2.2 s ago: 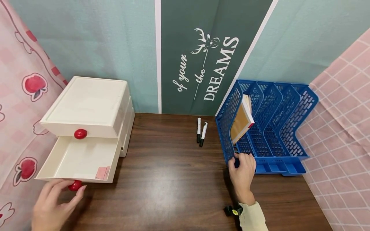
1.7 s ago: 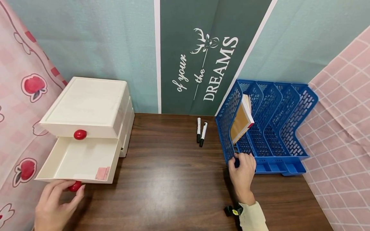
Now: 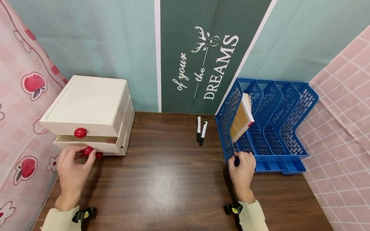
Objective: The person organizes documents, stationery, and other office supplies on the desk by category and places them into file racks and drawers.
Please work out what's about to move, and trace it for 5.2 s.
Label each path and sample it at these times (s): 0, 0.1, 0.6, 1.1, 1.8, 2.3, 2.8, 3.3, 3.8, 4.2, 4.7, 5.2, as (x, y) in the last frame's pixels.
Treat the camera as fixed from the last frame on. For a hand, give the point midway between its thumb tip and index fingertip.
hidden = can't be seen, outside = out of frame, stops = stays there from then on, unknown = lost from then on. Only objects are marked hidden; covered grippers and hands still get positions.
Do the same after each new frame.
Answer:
cream bottom drawer with red knob: (108, 154) (108, 154) (108, 154) (108, 154) (102, 151) (102, 151) (102, 151) (102, 151) (97, 154) (94, 158) (92, 160) (91, 164)
left hand: (90, 150) (91, 148) (93, 142) (91, 146) (97, 157) (99, 156) (99, 156) (98, 157) (94, 164) (91, 174) (89, 180) (84, 187)

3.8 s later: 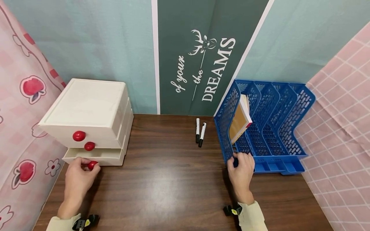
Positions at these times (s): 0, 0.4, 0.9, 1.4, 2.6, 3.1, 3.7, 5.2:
cream bottom drawer with red knob: (95, 157) (93, 161) (91, 163) (90, 167) stops
left hand: (93, 167) (90, 177) (88, 183) (83, 190) (81, 202) (105, 180) (133, 160) (193, 119)

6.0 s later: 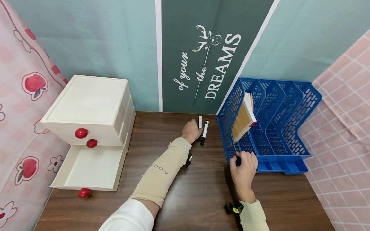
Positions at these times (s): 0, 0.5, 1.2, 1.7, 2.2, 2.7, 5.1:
white marker with black cap: (200, 126) (199, 128) (198, 126) (200, 130) (197, 138) (182, 141) (114, 169)
left hand: (202, 125) (201, 131) (200, 132) (202, 136) (199, 144) (180, 151) (114, 170)

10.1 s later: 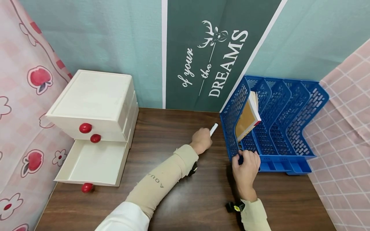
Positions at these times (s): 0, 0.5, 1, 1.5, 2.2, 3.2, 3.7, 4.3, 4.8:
white marker with black cap: (211, 133) (214, 135) (211, 140) (194, 143) (153, 152) (104, 162) (102, 164) (110, 160) (116, 156)
left hand: (213, 140) (216, 141) (215, 145) (196, 149) (153, 159) (102, 168) (100, 169) (107, 166) (112, 163)

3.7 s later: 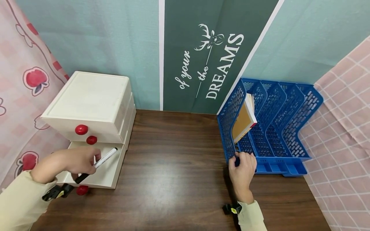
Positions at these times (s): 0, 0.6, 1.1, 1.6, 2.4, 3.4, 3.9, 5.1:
white marker with black cap: (98, 164) (106, 160) (112, 156) (113, 161) (115, 165) stops
left hand: (96, 169) (104, 166) (108, 163) (111, 165) (111, 168) unknown

